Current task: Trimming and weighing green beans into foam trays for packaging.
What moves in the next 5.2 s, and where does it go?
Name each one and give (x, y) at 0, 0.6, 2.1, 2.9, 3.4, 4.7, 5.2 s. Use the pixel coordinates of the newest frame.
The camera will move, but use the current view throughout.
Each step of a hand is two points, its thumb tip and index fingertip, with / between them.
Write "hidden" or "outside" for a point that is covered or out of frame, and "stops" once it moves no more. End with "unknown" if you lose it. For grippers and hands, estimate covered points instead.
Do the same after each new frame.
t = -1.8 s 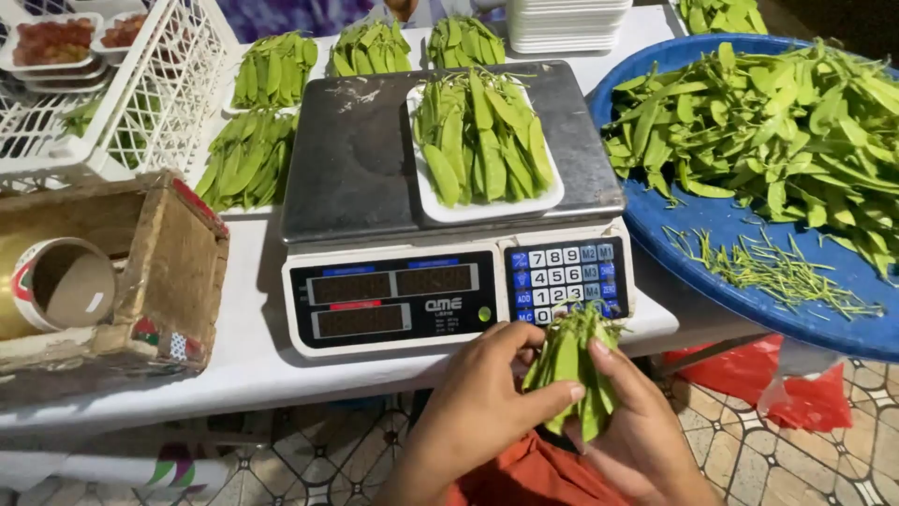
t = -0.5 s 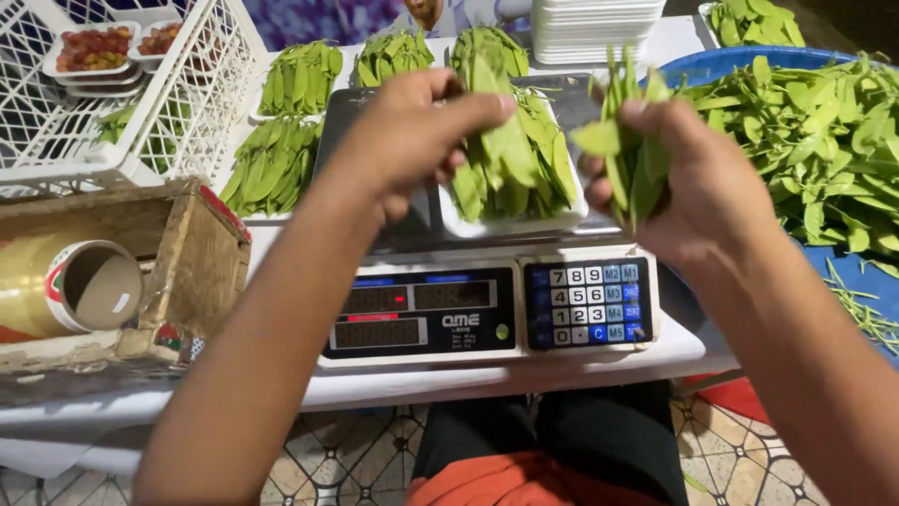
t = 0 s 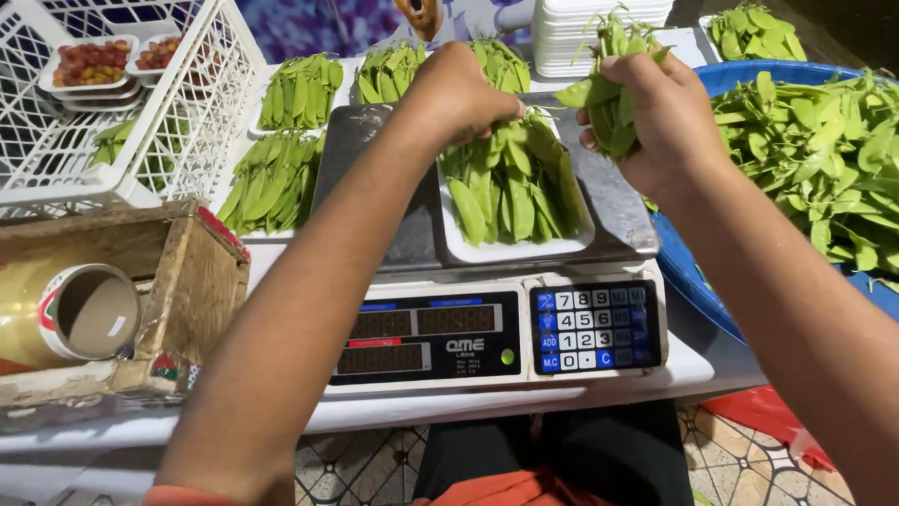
handful of green pea pods: (615, 93) (601, 95) (609, 96) (604, 105) (619, 101) (582, 118) (556, 119)
left hand: (513, 116)/(493, 120) (500, 93)/(492, 115) (465, 103)/(452, 95) (484, 156)/(487, 120) (504, 161)/(483, 144) (589, 103)/(531, 141) (557, 123)/(509, 119)
right hand: (607, 65)/(624, 71) (585, 74)/(588, 77) (595, 77)/(596, 75) (588, 85)/(593, 93) (615, 68)/(593, 85) (598, 56)/(562, 84) (572, 107)/(583, 111)

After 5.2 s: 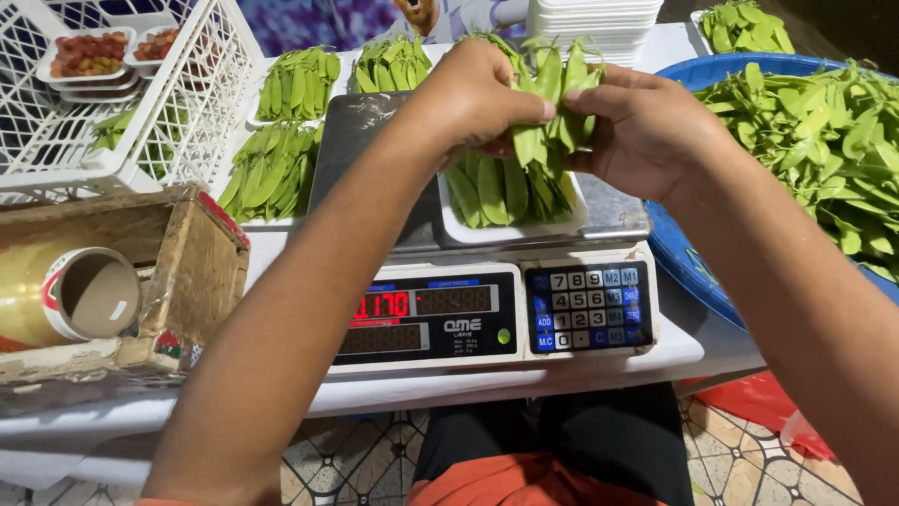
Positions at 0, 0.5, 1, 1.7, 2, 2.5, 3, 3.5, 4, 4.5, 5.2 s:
handful of green pea pods: (553, 107) (523, 130) (515, 140) (486, 131) (484, 138) (468, 139) (464, 134) (415, 113) (394, 103) (390, 76) (423, 45)
single green pea pod: hidden hidden hidden hidden hidden hidden hidden (475, 164) (546, 85) (542, 125) (597, 205)
left hand: (554, 111)/(508, 105) (508, 140)/(484, 114) (498, 149)/(473, 121) (480, 144)/(460, 115) (482, 148)/(463, 117) (469, 144)/(450, 124) (464, 137)/(438, 106) (420, 118)/(401, 111) (404, 109)/(385, 92) (396, 76)/(374, 57) (430, 46)/(415, 29)
right hand: (569, 96)/(580, 100) (548, 125)/(549, 132) (564, 136)/(554, 120) (512, 135)/(516, 119) (565, 137)/(559, 131) (586, 153)/(582, 160) (575, 153)/(573, 145) (467, 211)/(496, 217) (557, 97)/(547, 65) (540, 95)/(542, 98) (609, 153)/(599, 154)

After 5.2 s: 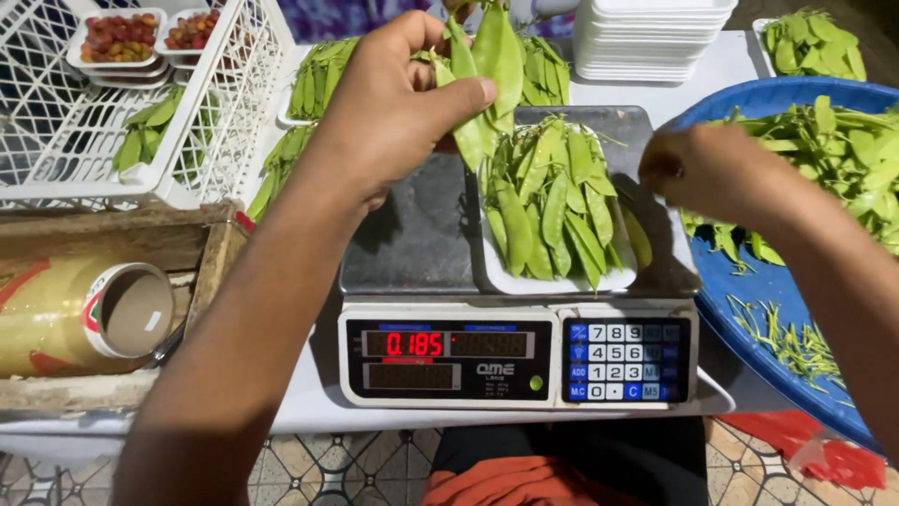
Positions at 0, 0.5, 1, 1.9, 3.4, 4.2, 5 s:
handful of green pea pods: (482, 82) (513, 78) (519, 35) (535, 20) (604, 92) (567, 156) (577, 162)
single green pea pod: (636, 236) (633, 233) (650, 205) (618, 225) (626, 224) stops
left hand: (490, 84)/(475, 63) (523, 85)/(510, 60) (527, 43)/(515, 8) (548, 28)/outside (604, 81)/(576, 85) (552, 143)/(542, 142) (558, 145)/(549, 148)
right hand: (657, 185)/(644, 182) (632, 243)/(649, 238) (662, 209)/(655, 196) (613, 234)/(613, 195) (645, 71)/(634, 77) (607, 152)/(597, 143) (608, 152)/(605, 141)

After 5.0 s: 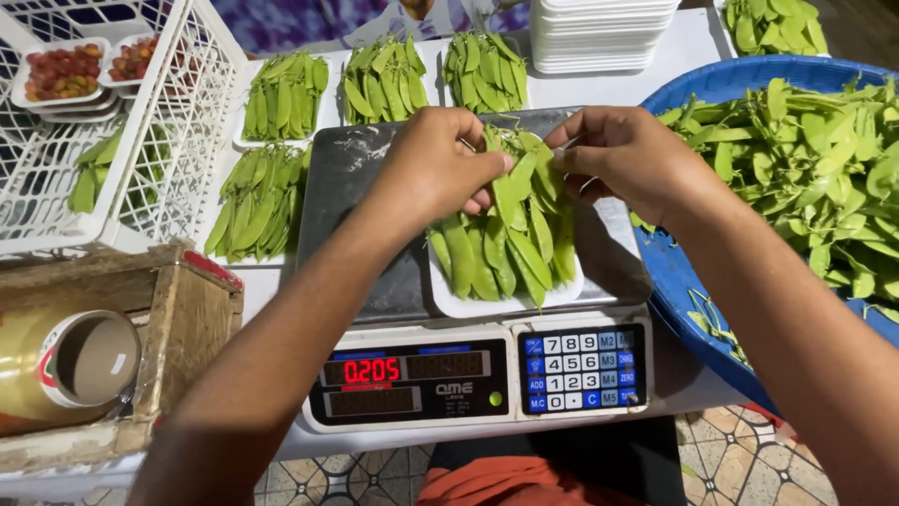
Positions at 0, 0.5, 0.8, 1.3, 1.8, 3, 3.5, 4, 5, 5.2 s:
left hand: (499, 161)/(492, 163) (430, 135)/(426, 118) (437, 152)/(436, 130) (440, 167)/(444, 158) (435, 164)/(437, 152) (425, 192)/(428, 181) (312, 197)/(268, 280) (234, 463)/(266, 489) (435, 288)/(443, 266) (437, 277)/(446, 279)
right hand: (554, 161)/(551, 149) (573, 160)/(563, 137) (575, 166)/(562, 139) (585, 236)/(564, 213) (549, 224)/(540, 192) (531, 198)/(525, 185) unknown

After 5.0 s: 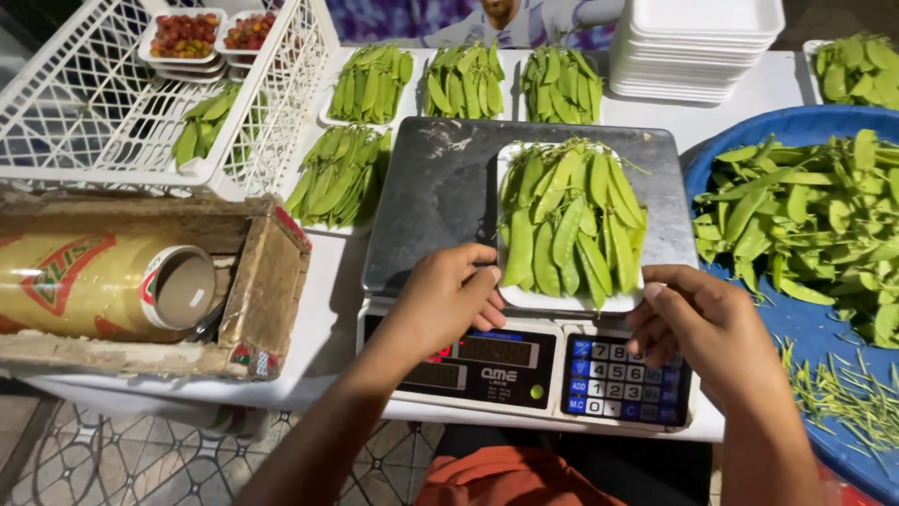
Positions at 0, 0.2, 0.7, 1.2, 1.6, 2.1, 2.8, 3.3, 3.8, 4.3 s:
white foam tray of green pea pods: (570, 226) (566, 226) (563, 225) (562, 231) (563, 226) (563, 217) (562, 216) (546, 228) (546, 229) (681, 176)
left hand: (497, 273)/(503, 256) (498, 264)/(504, 268) (487, 274)/(479, 249) (493, 273)/(482, 248) (489, 272)/(484, 249) (492, 271)/(489, 240) (489, 272)/(489, 267) (476, 277)/(472, 262) (466, 285)/(467, 273) (581, 243)/(580, 234)
right hand: (654, 289)/(634, 283) (644, 288)/(628, 271) (634, 292)/(616, 271) (638, 297)/(618, 269) (643, 298)/(621, 271) (763, 348)/(735, 309) outside/(866, 357) outside outside (750, 294)/(728, 238)

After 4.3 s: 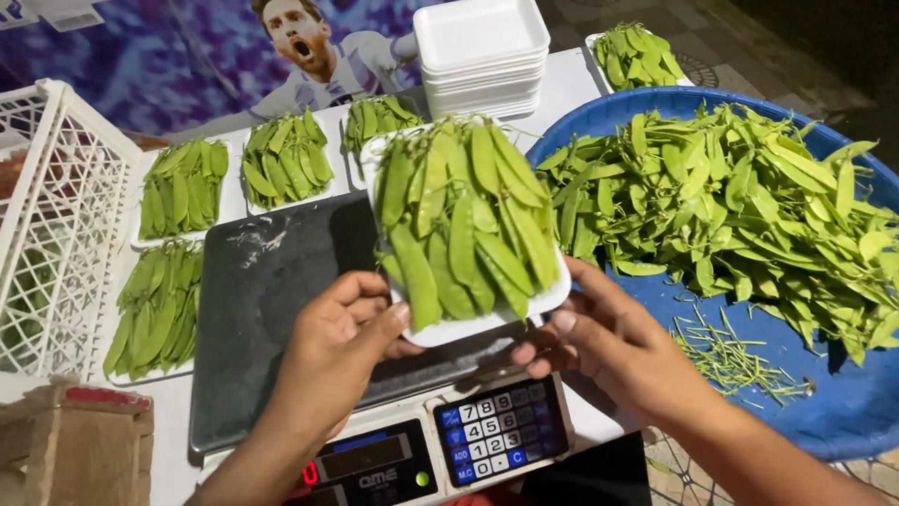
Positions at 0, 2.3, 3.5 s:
white foam tray of green pea pods: (466, 228) (832, 141) (517, 20)
stack of white foam trays: (482, 56) (482, 74) outside
left hand: (409, 312)/(409, 300) (464, 61)/(440, 78) outside
right hand: (560, 320)/(535, 265) (896, 264)/(869, 297) (553, 86)/(553, 63)

